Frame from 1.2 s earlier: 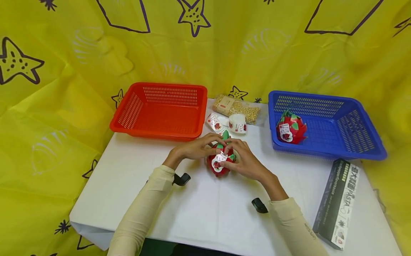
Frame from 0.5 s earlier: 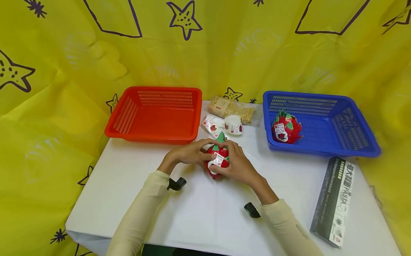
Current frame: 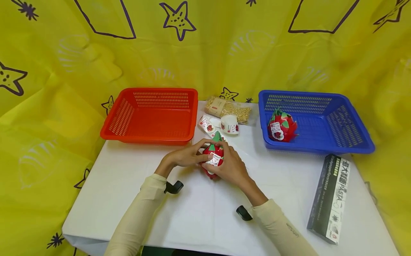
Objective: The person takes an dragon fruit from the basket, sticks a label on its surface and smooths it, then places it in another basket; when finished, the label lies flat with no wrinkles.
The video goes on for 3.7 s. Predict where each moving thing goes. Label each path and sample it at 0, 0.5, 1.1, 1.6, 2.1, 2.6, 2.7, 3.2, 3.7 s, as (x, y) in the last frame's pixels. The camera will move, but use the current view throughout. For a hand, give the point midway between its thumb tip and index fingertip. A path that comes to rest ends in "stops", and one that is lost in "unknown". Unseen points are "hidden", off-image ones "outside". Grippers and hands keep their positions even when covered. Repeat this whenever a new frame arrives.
red dragon fruit with label: (213, 158) (214, 157) (240, 137) (290, 117) (321, 120) (317, 129) stops
left hand: (217, 151) (218, 151) (216, 159) (213, 164) stops
right hand: (213, 154) (214, 154) (240, 134) (292, 109) (324, 111) (319, 122) stops

